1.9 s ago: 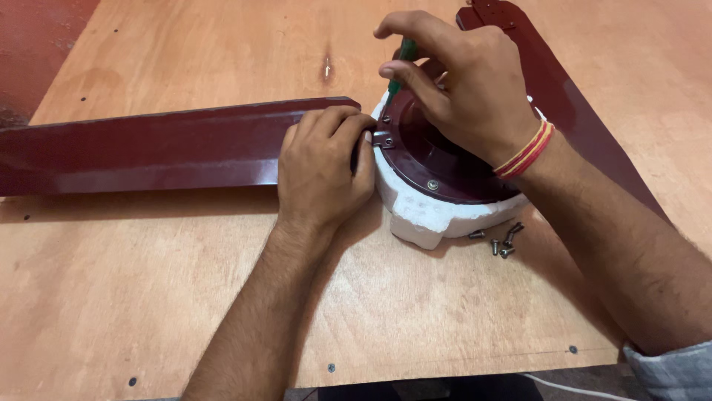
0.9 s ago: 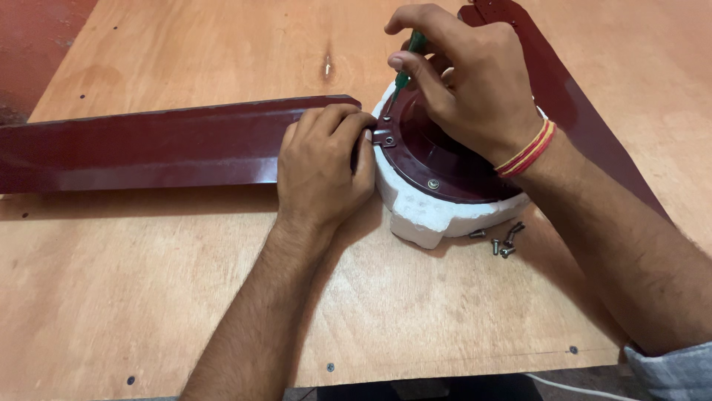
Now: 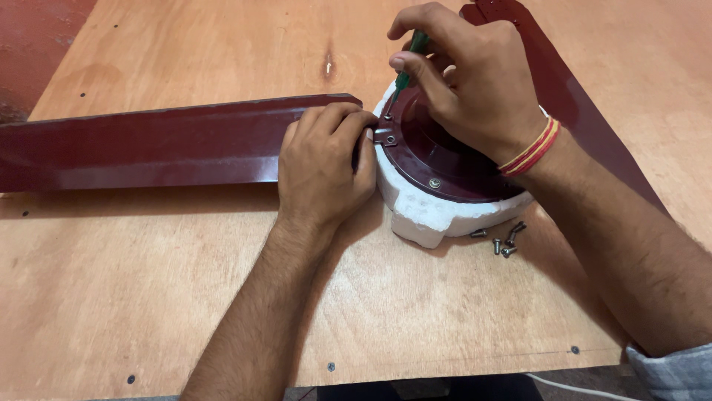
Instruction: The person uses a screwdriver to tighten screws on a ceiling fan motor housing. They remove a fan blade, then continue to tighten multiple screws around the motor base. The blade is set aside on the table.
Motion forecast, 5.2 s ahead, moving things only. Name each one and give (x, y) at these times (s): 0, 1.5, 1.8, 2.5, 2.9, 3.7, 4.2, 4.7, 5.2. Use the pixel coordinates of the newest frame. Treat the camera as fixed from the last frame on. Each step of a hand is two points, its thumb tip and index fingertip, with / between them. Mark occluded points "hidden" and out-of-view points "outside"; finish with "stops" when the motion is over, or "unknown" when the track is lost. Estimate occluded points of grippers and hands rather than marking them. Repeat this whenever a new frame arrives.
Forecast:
left hand: (366, 134)/(369, 121) (390, 86)/(404, 63) (396, 99)/(400, 46) (390, 90)/(393, 51) (389, 91)/(397, 51) (392, 87)/(394, 59) (393, 89)/(395, 66) (396, 87)/(393, 68) (396, 90)/(399, 74)
right hand: (396, 56)/(401, 38) (408, 65)/(405, 50) (412, 72)/(401, 27) (405, 60)/(391, 26) (408, 60)/(400, 37) (414, 57)/(401, 48) (402, 47)/(398, 6) (410, 53)/(394, 37) (396, 51)/(394, 6)

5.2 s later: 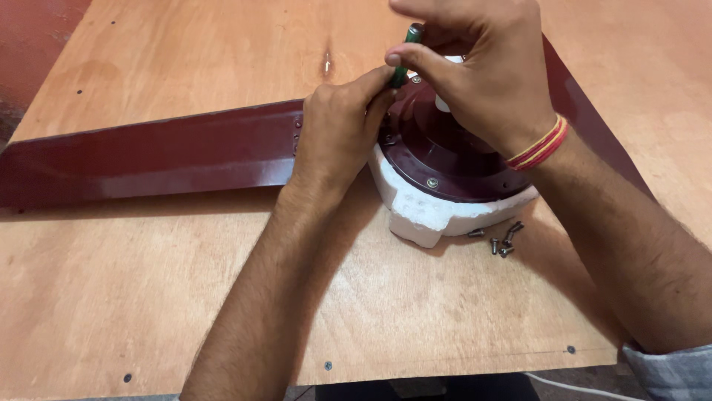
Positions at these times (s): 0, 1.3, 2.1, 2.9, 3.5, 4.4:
green-handled screwdriver: (402, 71) (385, 83) (390, 78) (396, 78) (394, 60) (395, 75)
left hand: (395, 89)/(398, 73) (389, 96)/(376, 79) (389, 93)/(387, 72) (391, 96)/(387, 80) (382, 93)/(385, 73) (391, 93)/(386, 80)
right hand: (395, 50)/(393, 4) (385, 67)/(376, 37) (392, 54)/(386, 31) (388, 53)/(388, 17) (384, 60)/(384, 16) (390, 50)/(395, 11)

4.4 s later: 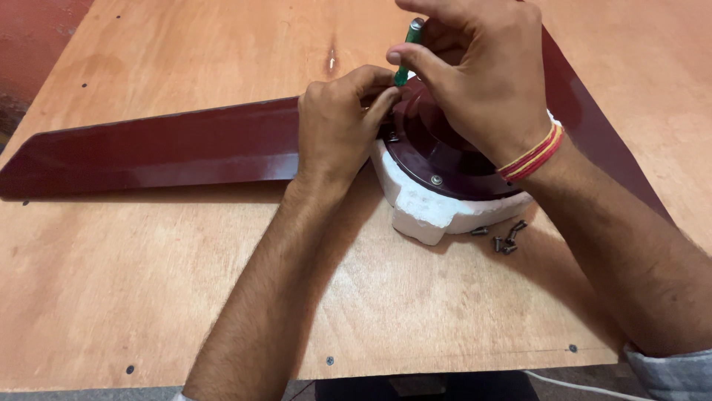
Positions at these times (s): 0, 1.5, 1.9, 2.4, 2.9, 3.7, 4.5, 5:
left hand: (398, 89)/(393, 76) (397, 88)/(401, 69) (398, 89)/(396, 69) (395, 92)/(395, 75) (400, 93)/(385, 88) (395, 91)/(382, 82) (389, 109)/(396, 88) (396, 108)/(388, 100)
right hand: (399, 45)/(405, 6) (412, 44)/(392, 36) (403, 41)/outside (403, 61)/(370, 41) (418, 52)/(384, 34) (387, 61)/(407, 31) (422, 47)/(388, 15) (412, 47)/(394, 12)

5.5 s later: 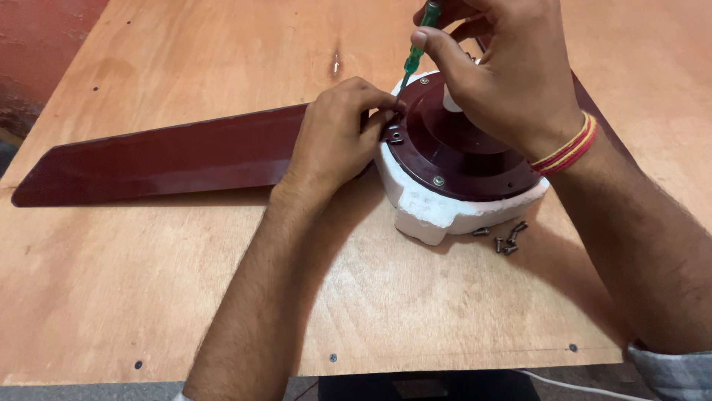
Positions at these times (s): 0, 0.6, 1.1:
green-handled screwdriver: (416, 51) (430, 38) (456, 11)
left hand: (390, 110)/(400, 103) (403, 105)/(386, 105) (406, 99)/(374, 109)
right hand: (427, 35)/(428, 22) (446, 12)/(444, 4) outside

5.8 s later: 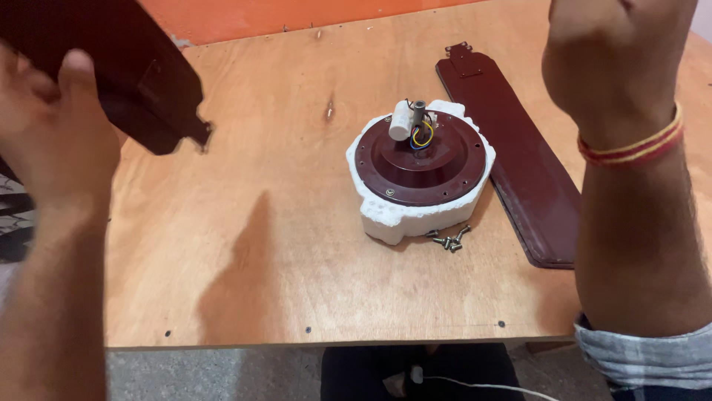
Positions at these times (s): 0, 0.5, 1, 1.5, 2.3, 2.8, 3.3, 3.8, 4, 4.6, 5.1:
green-handled screwdriver: hidden hidden hidden (592, 107) (552, 100) (544, 138) (531, 193) (478, 187) (496, 188) (496, 191) (484, 194)
maroon fan blade: (72, 39) outside (686, 71) (545, 148) (529, 149) (511, 131) stops
small metal screw: (464, 231) (464, 231) (464, 231) (464, 231) (464, 231) (468, 225) (488, 183) (432, 185) (444, 181) (449, 185) (454, 189)
right hand: outside/(597, 35) outside/(593, 3) outside (548, 96)/(554, 104) (524, 112)/(538, 103) (483, 241)/(459, 229) (497, 197)/(489, 181) (450, 194)/(435, 180) (469, 195)/(454, 180) (464, 196)/(456, 184) (459, 208)/(449, 185)

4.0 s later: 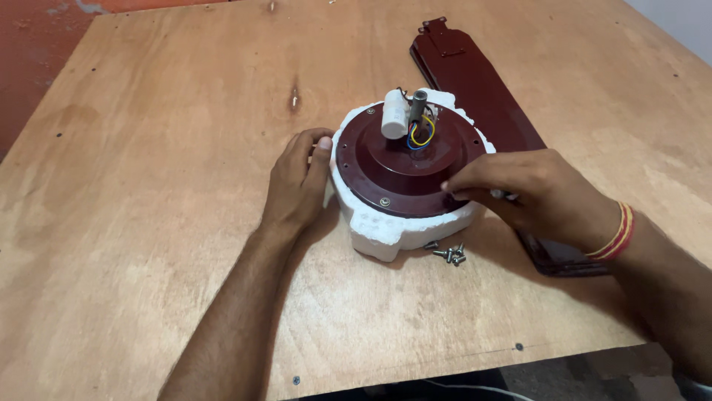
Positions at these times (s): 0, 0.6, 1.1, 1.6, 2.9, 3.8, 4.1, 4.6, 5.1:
green-handled screwdriver: (503, 195) (503, 199) (489, 202) (487, 201) (502, 200) (500, 202) (494, 203) (490, 194) (479, 197)
right hand: (470, 202)/(454, 186) (466, 205)/(457, 191) (461, 219)/(447, 192) (454, 219)/(450, 187) (462, 208)/(452, 184) (467, 208)/(459, 192) (460, 208)/(458, 194) (459, 206)/(462, 190) (447, 204)/(450, 191)

